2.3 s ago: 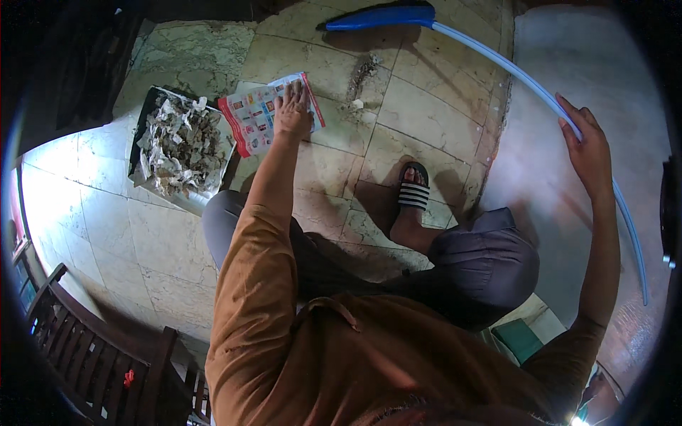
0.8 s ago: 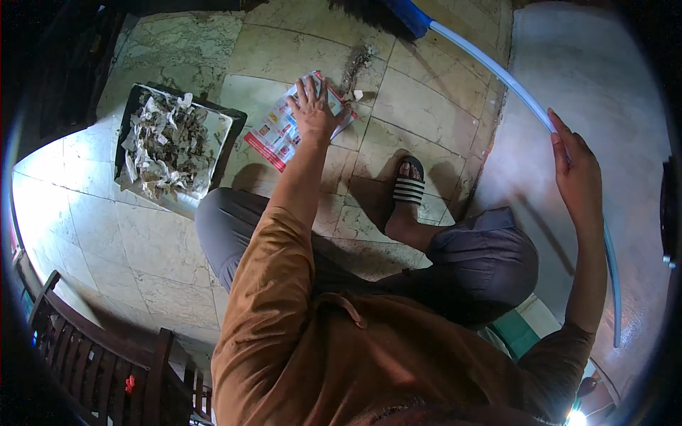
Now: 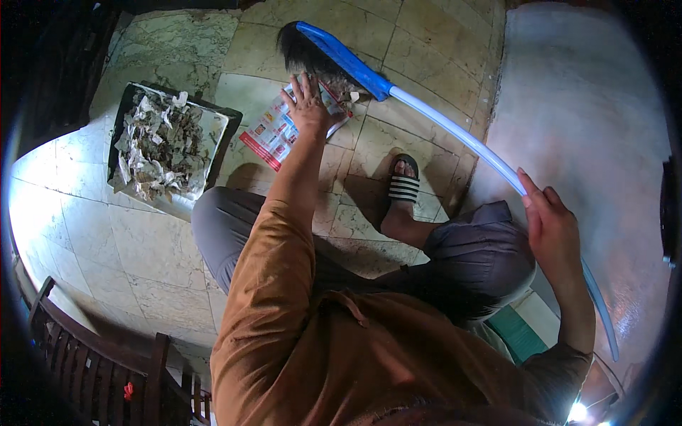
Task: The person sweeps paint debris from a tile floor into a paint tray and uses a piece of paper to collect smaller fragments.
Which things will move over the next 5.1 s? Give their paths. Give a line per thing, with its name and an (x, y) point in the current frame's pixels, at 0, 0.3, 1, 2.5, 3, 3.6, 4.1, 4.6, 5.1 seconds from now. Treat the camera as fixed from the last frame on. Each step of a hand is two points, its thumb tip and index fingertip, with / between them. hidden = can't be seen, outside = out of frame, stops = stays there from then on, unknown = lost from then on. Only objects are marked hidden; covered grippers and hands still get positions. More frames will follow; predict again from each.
blue broom with black bristles: (469, 140) (491, 105) (485, 124) (501, 142) (494, 131) (493, 123) (494, 125) (494, 136) (482, 151)
right hand: (530, 202)/(523, 173) (551, 182)/(547, 152) (530, 184)/(524, 166) (540, 206)/(535, 190) (531, 193)/(526, 177) (533, 191)/(526, 174) (530, 187)/(524, 171) (534, 191)/(528, 176) (525, 201)/(519, 186)

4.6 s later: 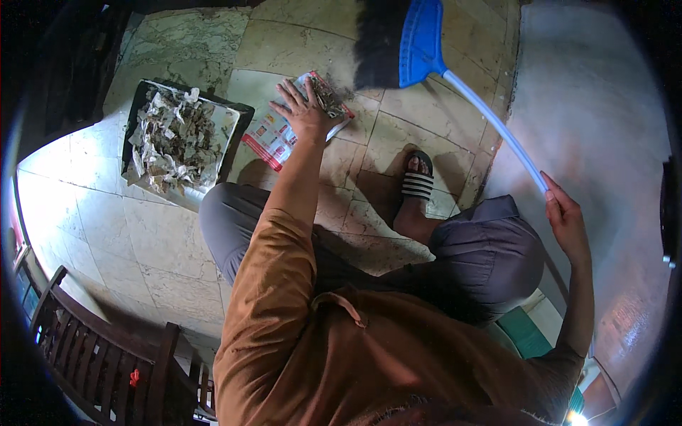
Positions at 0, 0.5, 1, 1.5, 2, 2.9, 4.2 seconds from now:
blue broom with black bristles: (505, 133) (492, 149) (486, 135) (493, 122) (501, 96) (431, 76) (431, 76)
red-edged printed paper flyer: hidden hidden hidden (286, 130) (290, 131) (296, 133) (237, 170)
right hand: (549, 194)/(544, 178) (539, 205)/(534, 188) (533, 194)/(526, 176) (542, 185)/(535, 166) (542, 155)/(534, 140) (404, 105)/(410, 96) (208, 109)/(215, 106)

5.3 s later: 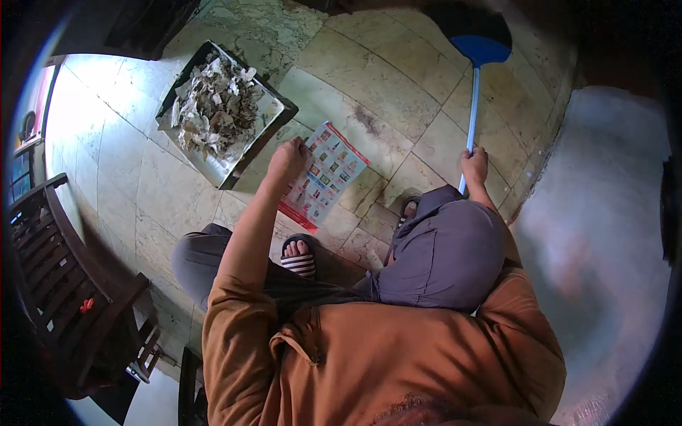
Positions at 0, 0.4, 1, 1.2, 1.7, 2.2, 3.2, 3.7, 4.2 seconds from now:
blue broom with black bristles: (471, 138) (494, 126) (473, 172) (505, 181) (507, 181) (518, 190) (580, 232) (559, 223) (560, 196)
red-edged printed paper flyer: (320, 177) (328, 173) (327, 174) (325, 175) (321, 171) (331, 162) (359, 148) (352, 151) (354, 152)
left hand: (304, 147)/(302, 149) (315, 144)/(308, 144) (316, 138)/(310, 135) (318, 137)/(312, 133) (311, 128)/(311, 127) (323, 122)/(320, 119) (346, 117)/(346, 112) (344, 119)/(345, 116) (363, 111)/(357, 106)
right hand: (464, 150)/(477, 150) (495, 136)/(497, 133) (491, 180)/(485, 157) (522, 195)/(518, 170) (525, 193)/(518, 164) (543, 213)/(538, 182) (590, 261)/(596, 233) (567, 259)/(575, 235) (571, 233)/(578, 209)

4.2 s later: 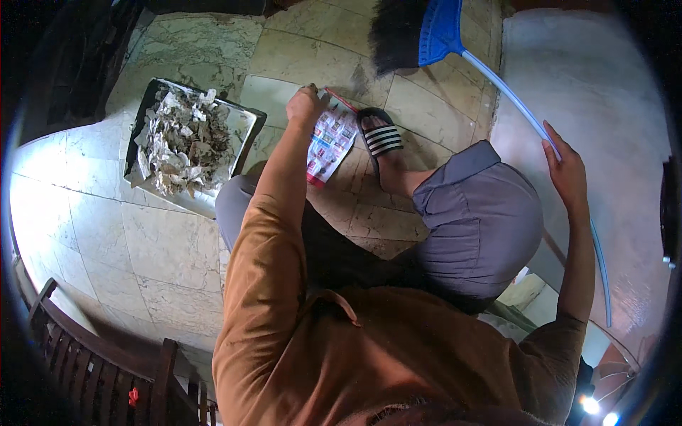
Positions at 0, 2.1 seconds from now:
blue broom with black bristles: (531, 117) (478, 132)
right hand: (547, 143)/(547, 123) (519, 169)/(512, 141)

